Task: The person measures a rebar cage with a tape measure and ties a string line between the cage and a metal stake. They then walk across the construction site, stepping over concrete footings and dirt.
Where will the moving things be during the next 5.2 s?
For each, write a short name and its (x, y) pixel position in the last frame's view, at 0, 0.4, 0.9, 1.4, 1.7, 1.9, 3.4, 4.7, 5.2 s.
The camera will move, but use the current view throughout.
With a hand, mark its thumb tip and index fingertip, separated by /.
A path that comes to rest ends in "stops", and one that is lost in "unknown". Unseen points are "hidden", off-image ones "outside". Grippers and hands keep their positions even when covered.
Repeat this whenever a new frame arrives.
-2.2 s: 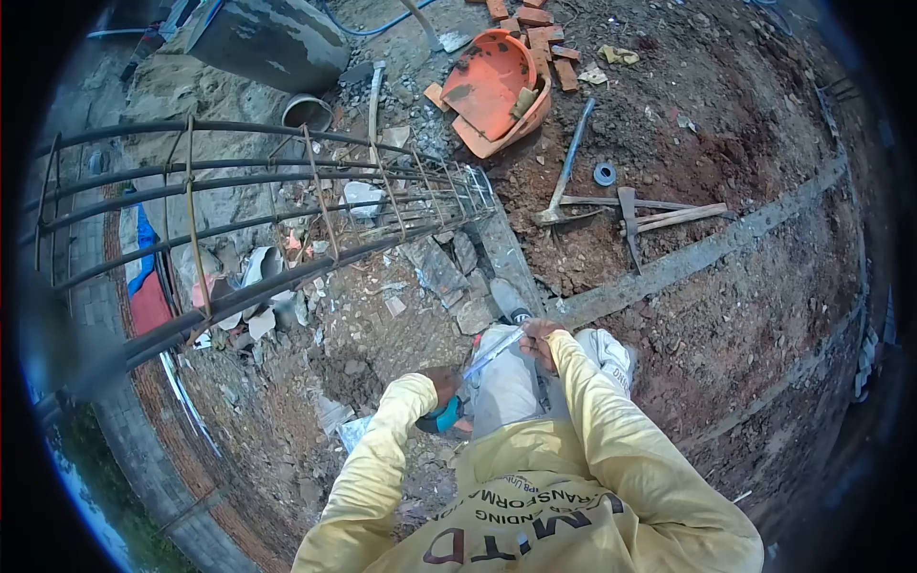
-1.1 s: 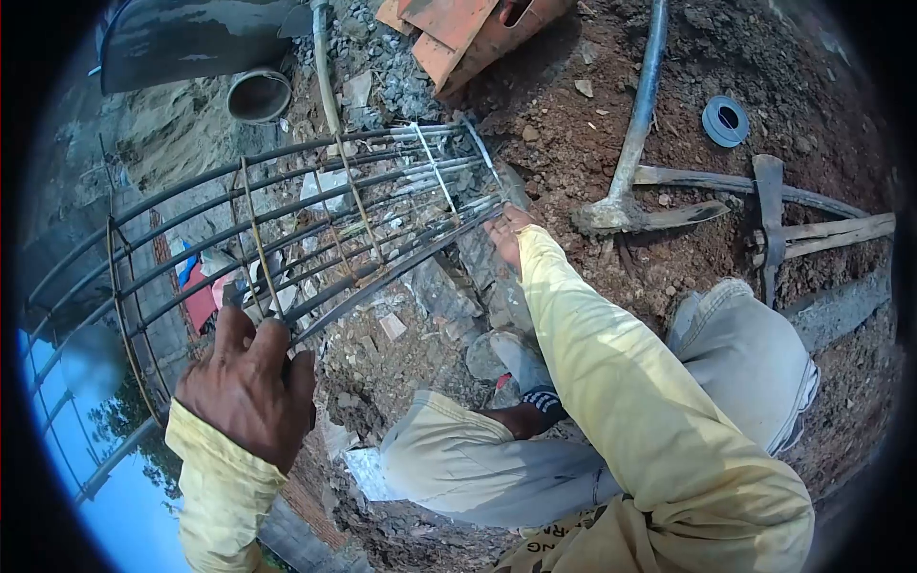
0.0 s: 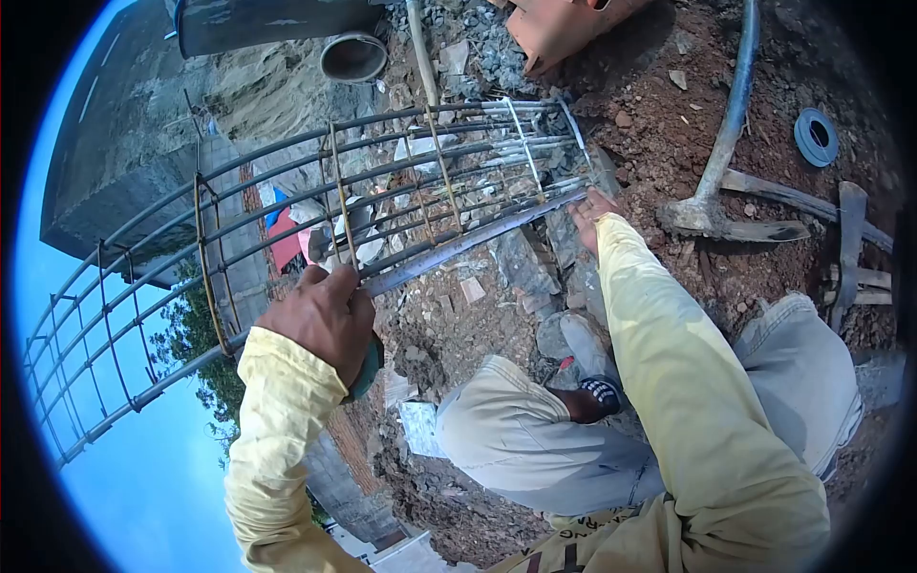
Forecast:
teal tape measure: (365, 367) (359, 366) (351, 369) (345, 372) (346, 372) (347, 372) (403, 440) (587, 327) (598, 307)
left hand: (356, 297)/(344, 292) (354, 296)/(340, 295) (348, 298)/(331, 301) (347, 297)/(331, 304) (349, 298)/(332, 305) (350, 299)/(333, 306) (428, 442)/(419, 409) (587, 310)/(573, 294) (605, 292)/(583, 265)
right hand: (590, 188)/(589, 186) (588, 189)/(588, 186) (587, 188)/(585, 186) (585, 190)/(582, 187) (585, 184)/(581, 187) (580, 186)/(580, 188) (577, 233)/(577, 231) (581, 299)/(584, 296) (604, 186)/(606, 175)

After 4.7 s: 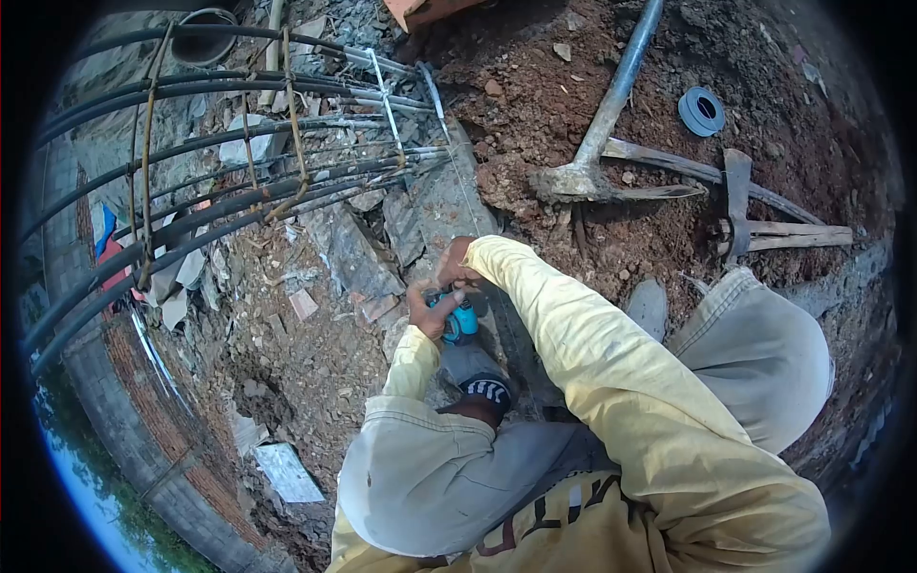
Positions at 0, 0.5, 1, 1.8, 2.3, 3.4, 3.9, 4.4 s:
teal tape measure: (454, 318) (466, 292) stops
thin string line: (468, 208) (468, 208) (465, 196) (458, 187) (456, 182) (444, 174) stops
left hand: (457, 294)/(433, 281) (475, 271)/(445, 242) (476, 217)/(476, 214) (465, 207)/(460, 203) (463, 202)/(460, 201) stops
right hand: (445, 285)/(445, 282) (468, 150)/(471, 139) (470, 155)/(467, 149) (446, 166)/(456, 161) (453, 158)/(452, 150) (457, 157)/(461, 152) (458, 152)/(464, 150) (446, 156)/(458, 155)

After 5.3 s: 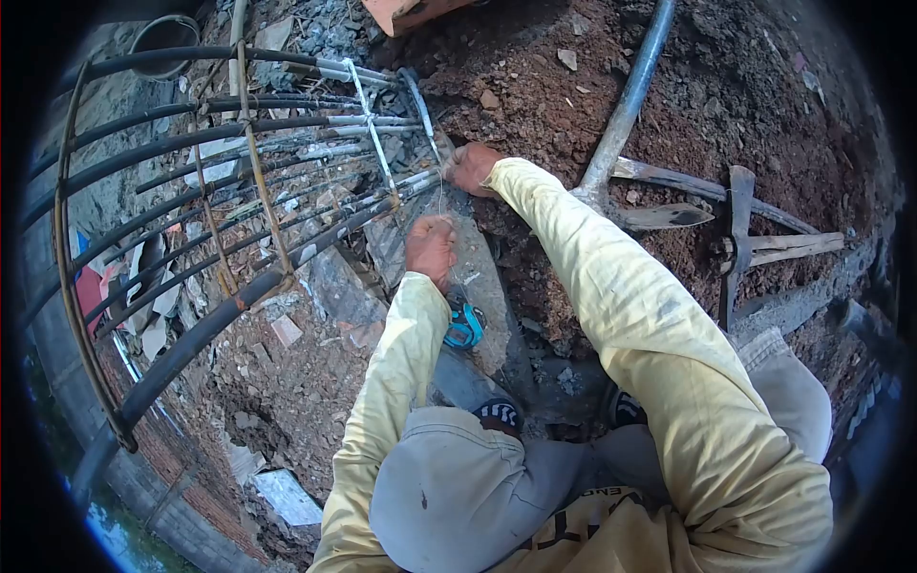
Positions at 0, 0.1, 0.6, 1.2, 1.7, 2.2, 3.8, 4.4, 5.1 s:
thin string line: (444, 205) (443, 204) (442, 194) (444, 193) (444, 193) (445, 193) (452, 206) (466, 282) (469, 273)
left hand: (450, 220)/(448, 218) (447, 219)/(445, 216) (452, 203)/(439, 183) (446, 198)/(430, 195) (442, 194)/(434, 198) (441, 197)/(437, 196) (461, 211)/(460, 204) (458, 215)/(465, 218) (459, 218)/(467, 221)
right hand: (445, 177)/(453, 177) (443, 179)/(450, 178) (444, 180)/(450, 179) (447, 180)/(451, 180) (442, 171)/(450, 172) (446, 170)/(451, 170) (449, 184)/(457, 181) (503, 165)/(460, 171) (444, 197)/(453, 193)

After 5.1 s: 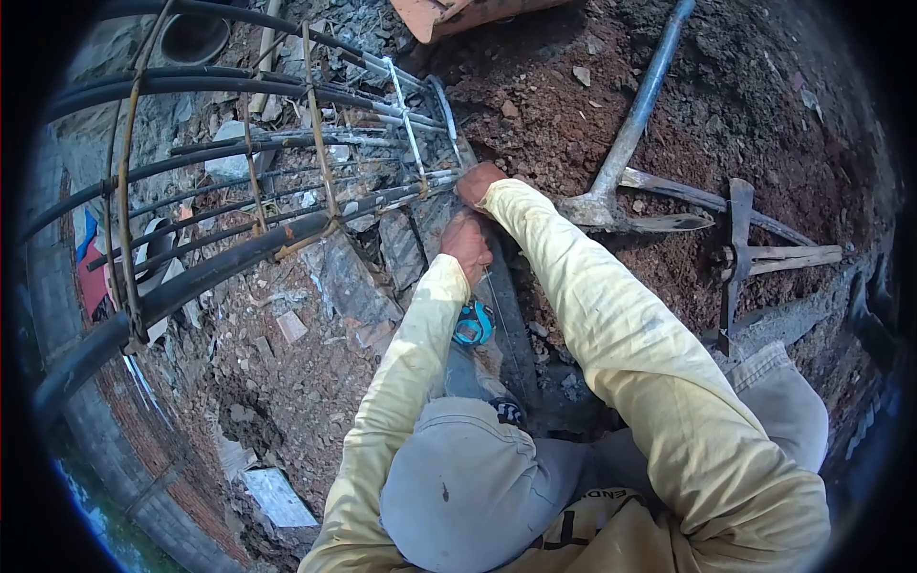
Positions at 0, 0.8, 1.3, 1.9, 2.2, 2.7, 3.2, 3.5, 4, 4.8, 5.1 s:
thin string line: (483, 269) (495, 284) (492, 278) (502, 272) (499, 272) (473, 261) (468, 254) stops
left hand: (477, 214)/(485, 217) (488, 221)/(480, 217) (484, 216)/(494, 212) (498, 212)/(507, 201) (496, 209)/(503, 200) (466, 209)/(454, 193) (461, 198)/(451, 186) (457, 194)/(448, 188) (460, 192)/(452, 190) stops
right hand: (463, 197)/(471, 194) (483, 208)/(479, 199) (473, 203)/(468, 196) (464, 173)/(468, 178) (469, 172)/(470, 173) (453, 167)/(463, 165) (460, 172)/(466, 176) (459, 172)/(469, 178) (458, 169)/(465, 174) (463, 173)/(468, 182) (463, 174)/(469, 183)

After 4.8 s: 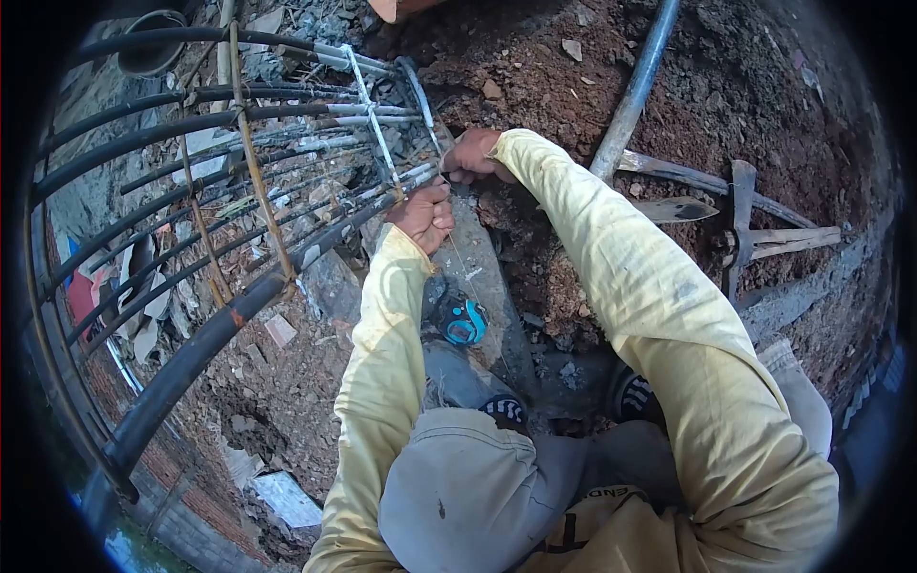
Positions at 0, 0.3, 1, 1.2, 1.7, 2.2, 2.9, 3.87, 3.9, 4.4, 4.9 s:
left hand: (446, 186)/(442, 182) (441, 187)/(439, 182) (432, 186)/(426, 183) (431, 184)/(425, 183) (422, 177)/(416, 180) (432, 186)/(425, 184) (433, 188)/(431, 181) (436, 192)/(436, 181) (436, 192)/(435, 181) (427, 189)/(426, 184) (425, 190)/(424, 187)

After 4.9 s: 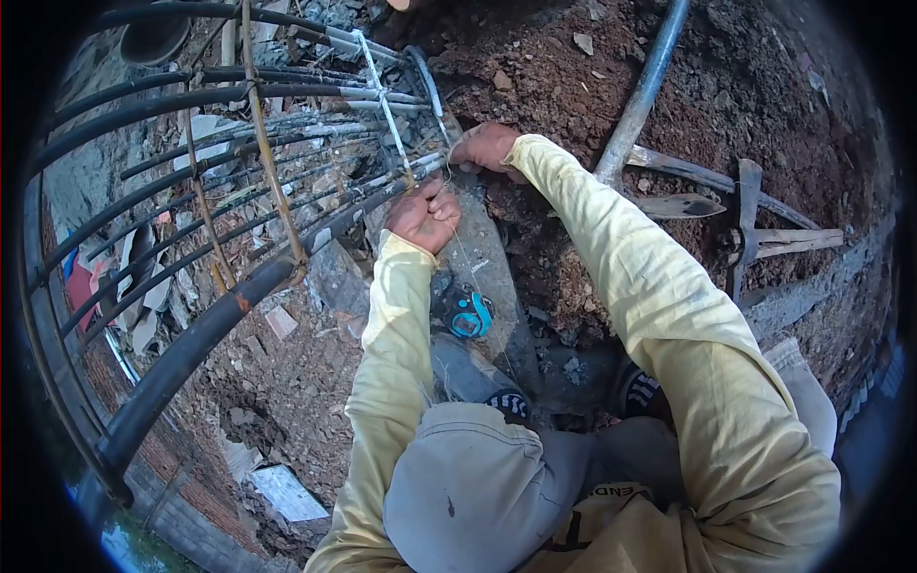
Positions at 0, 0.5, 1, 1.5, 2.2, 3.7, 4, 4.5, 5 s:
thin string line: (460, 245) (466, 240) (460, 247) (458, 255) (451, 210) (458, 215) (459, 213) (469, 210) (470, 205)
left hand: (434, 181)/(433, 178) (446, 182)/(446, 170) (442, 190)/(439, 176) (438, 200)/(437, 187) (446, 226)/(451, 221) (461, 238)/(464, 229) (462, 238)/(465, 231) (469, 228)/(474, 227) (467, 226)/(473, 221)
right hand: (450, 160)/(456, 162) (451, 161)/(459, 167) (464, 153)/(462, 148) (460, 184)/(467, 168) (491, 161)/(494, 160) (527, 129)/(535, 117) (525, 119)/(531, 112) (479, 191)/(476, 178) (731, 86)/(718, 74)

